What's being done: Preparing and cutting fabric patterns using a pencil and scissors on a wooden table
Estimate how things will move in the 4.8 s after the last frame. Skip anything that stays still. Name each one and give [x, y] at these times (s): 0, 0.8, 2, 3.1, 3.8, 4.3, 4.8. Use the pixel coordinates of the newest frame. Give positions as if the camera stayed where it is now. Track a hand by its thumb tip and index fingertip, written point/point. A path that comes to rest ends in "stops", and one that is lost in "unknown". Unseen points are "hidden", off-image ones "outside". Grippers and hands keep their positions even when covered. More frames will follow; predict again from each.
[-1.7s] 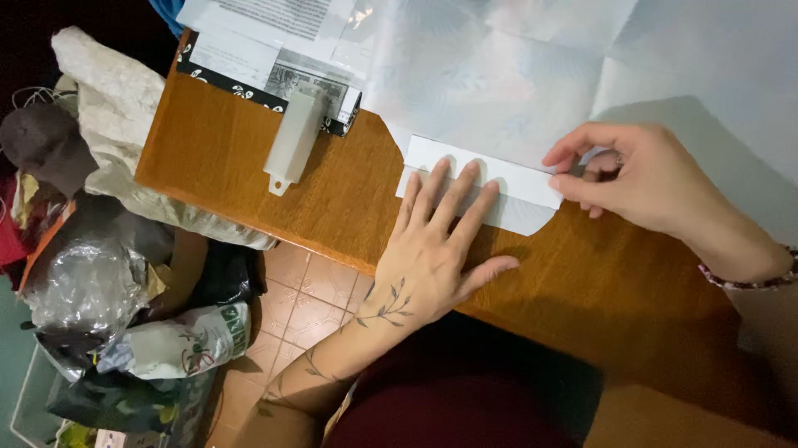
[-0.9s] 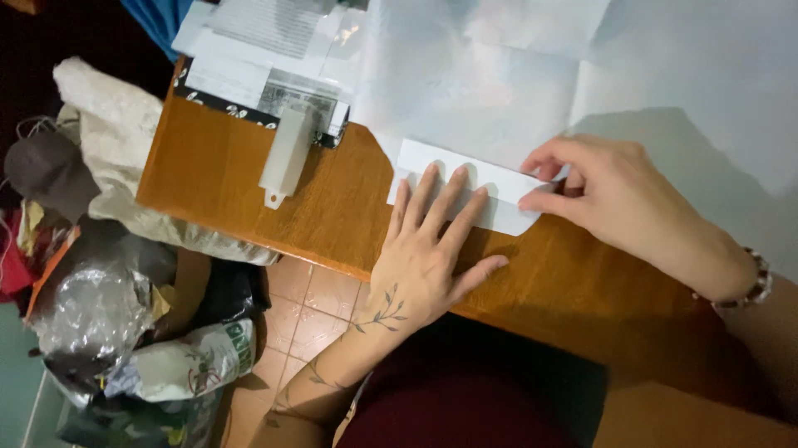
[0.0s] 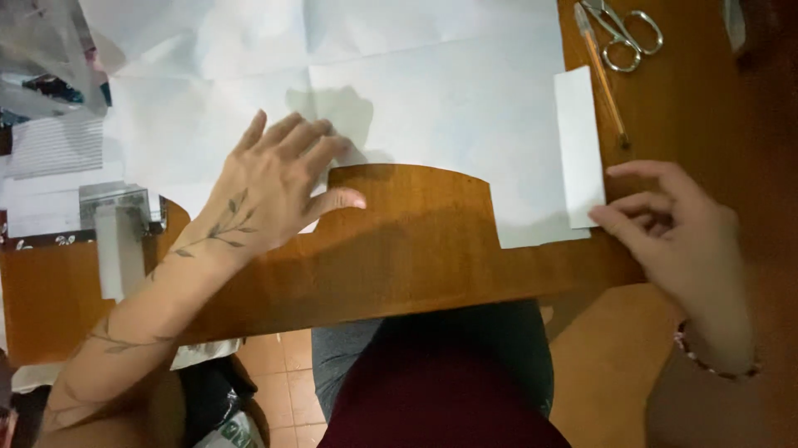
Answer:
folded white paper strip: [580, 148] [553, 164] [561, 159] stops
left hand: [363, 204]/[346, 144] [567, 192]/[559, 117] [568, 202]/[567, 105] [583, 215]/[573, 103] [581, 222]/[572, 105] stops
right hand: [594, 214]/[611, 178] [569, 223]/[566, 209] [581, 217]/[579, 210] [583, 215]/[586, 214] [582, 216]/[588, 214] [640, 130]/[654, 110] [612, 115]/[612, 99]

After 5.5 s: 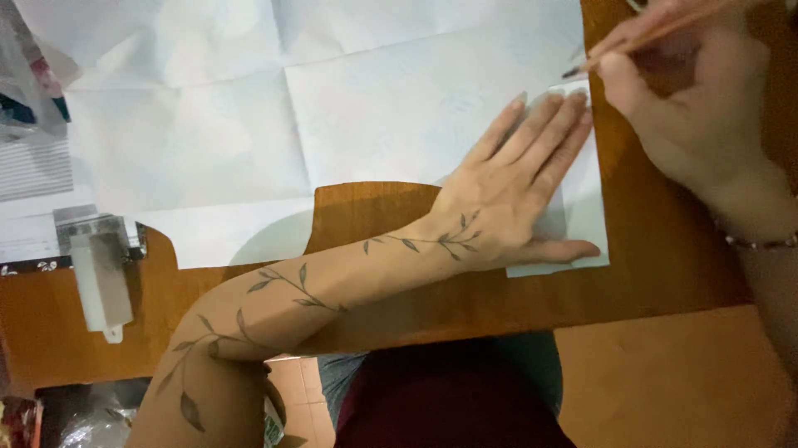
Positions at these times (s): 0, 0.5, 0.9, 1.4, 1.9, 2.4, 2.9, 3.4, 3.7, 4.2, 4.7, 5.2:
orange ballpoint pen: [661, 31] [653, 42] [673, 36] [660, 54] [650, 55] [655, 53] [697, 41] [664, 74] [661, 78] [659, 84] [642, 169] [652, 179]
left hand: [597, 257]/[588, 117] [601, 256]/[588, 111] [599, 255]/[590, 114] [601, 255]/[591, 113] [601, 257]/[589, 113] [599, 252]/[585, 119] [605, 253]/[596, 107] [598, 254]/[592, 118] [596, 251]/[592, 118] [598, 262]/[597, 136] [601, 246]/[614, 123] [589, 257]/[569, 126]
right hand: [611, 49]/[614, 52] [591, 63]/[613, 50] [616, 54]/[632, 47] [602, 64]/[631, 54] [594, 72]/[616, 60] [594, 79]/[610, 69] [662, 43]/[681, 33] [594, 97]/[615, 84] [590, 98]/[601, 89] [589, 139]/[591, 126] [587, 226]/[596, 168] [581, 245]/[632, 100]

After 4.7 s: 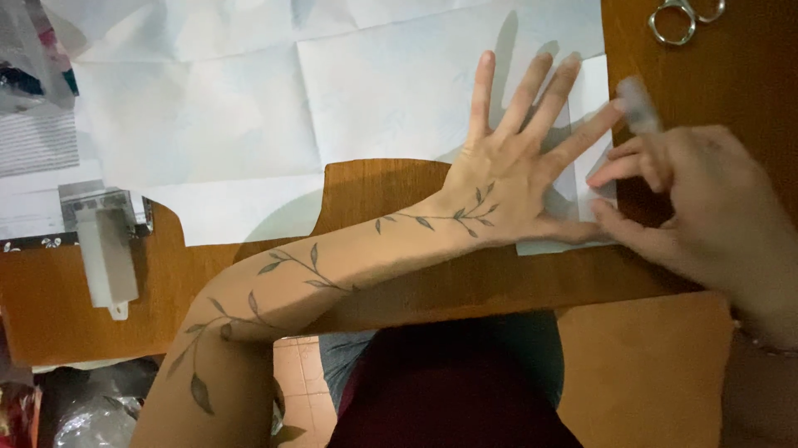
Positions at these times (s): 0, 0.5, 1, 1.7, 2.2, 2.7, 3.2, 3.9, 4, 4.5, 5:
orange ballpoint pen: [653, 143] [662, 142] [772, 140] [691, 112] [689, 165] [687, 179] [690, 209] [682, 234] [682, 235] [694, 245] [755, 184]
left hand: [608, 227]/[624, 102] [596, 237]/[579, 104] [599, 240]/[584, 87] [593, 236]/[577, 89] [590, 233]/[574, 90] [595, 237]/[577, 86] [572, 199]/[582, 93] [598, 211]/[572, 85] [597, 215]/[571, 86] [598, 214]/[572, 86] [586, 215]/[572, 93]
right hand: [594, 207]/[604, 147] [588, 225]/[645, 74] [710, 143]/[698, 145] [609, 131]/[616, 121] [614, 190]/[619, 172] [609, 217]/[603, 207] [616, 226]/[598, 210] [609, 232]/[595, 224] [614, 233]/[596, 228] [643, 246]/[620, 239] [710, 197]/[691, 205]

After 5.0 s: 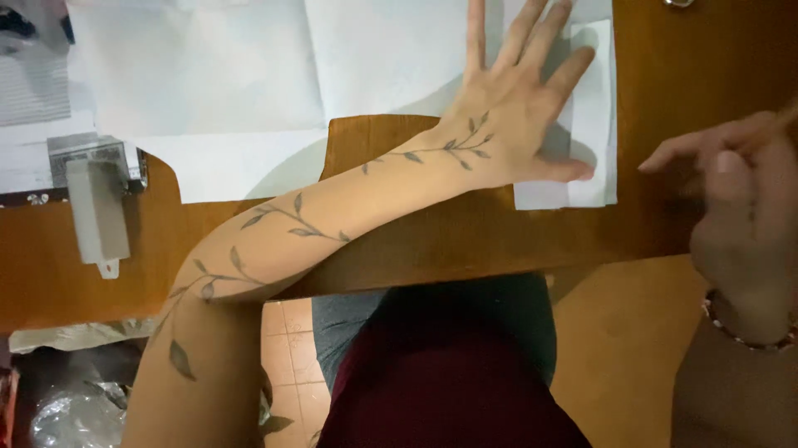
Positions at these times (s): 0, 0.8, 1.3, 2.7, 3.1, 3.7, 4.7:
folded white paper strip: [591, 115] [558, 116] stops
orange ballpoint pen: [767, 132] [708, 103] [713, 158] [666, 156] [661, 156] [662, 153] [666, 146]
left hand: [594, 176]/[584, 53] [558, 188]/[559, 61] [555, 201]/[561, 65] [562, 187]/[570, 69] [566, 188]/[566, 57] stops
right hand: [723, 145]/[700, 160] [599, 189]/[613, 135] [621, 188]/[601, 191] [600, 193]/[652, 214] [597, 199]/[654, 211] [592, 204]/[652, 211] [589, 206]/[583, 187]

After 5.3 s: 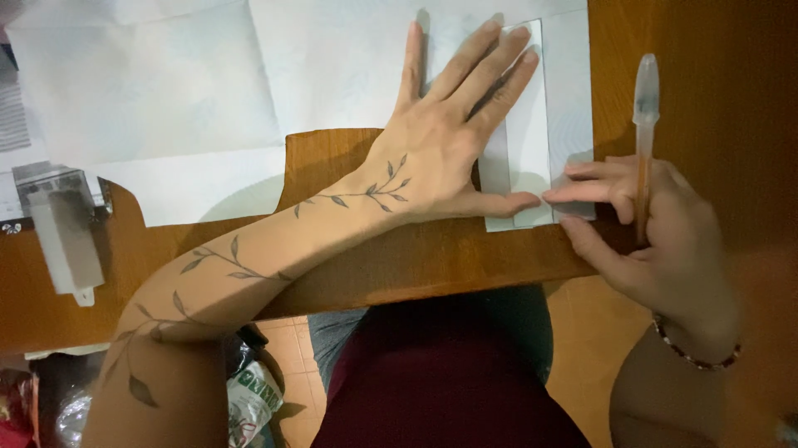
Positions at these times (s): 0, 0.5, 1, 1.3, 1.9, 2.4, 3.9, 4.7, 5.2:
orange ballpoint pen: [645, 151] [623, 60] outside outside outside outside outside [649, 138] [608, 143]
right hand: [559, 215]/[568, 210] [684, 167]/[704, 164] outside [577, 4]/outside [574, 11]/outside [539, 11]/outside [543, 16]/[546, 6] [604, 139]/[606, 155] [546, 152]/[555, 156]

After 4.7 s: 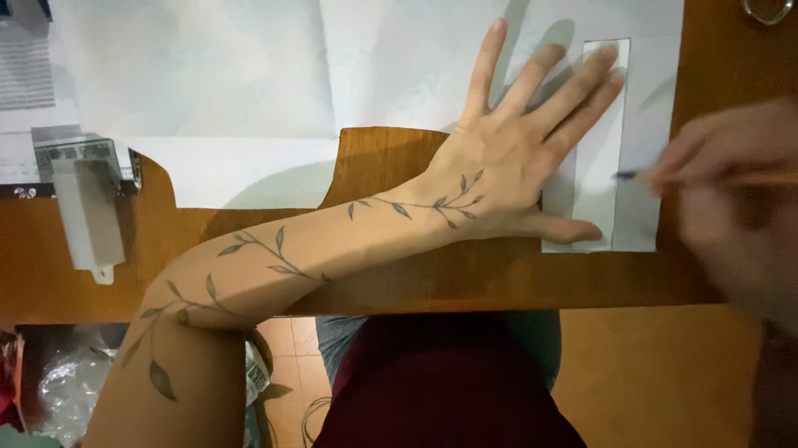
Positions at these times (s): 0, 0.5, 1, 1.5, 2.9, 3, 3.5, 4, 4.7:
orange ballpoint pen: [729, 179] [694, 182] [692, 220] [691, 179] [689, 159] [664, 162] [728, 159] [702, 144] [704, 243]
left hand: [597, 239]/[624, 72] [597, 239]/[625, 74] [609, 247]/[623, 75] [601, 251]/[624, 76] [595, 257]/[633, 44] [592, 253]/[631, 43] [594, 255]/[639, 44] [599, 230]/[620, 115] [590, 191]/[600, 102]
right hand: [679, 174]/[676, 190] [622, 182]/[628, 186] [612, 235]/[616, 224] [618, 186]/[626, 187] [628, 119]/[645, 134] [624, 118]/[607, 103] [667, 147]/[658, 135] [682, 202]/[650, 213] [629, 220]/[632, 230]

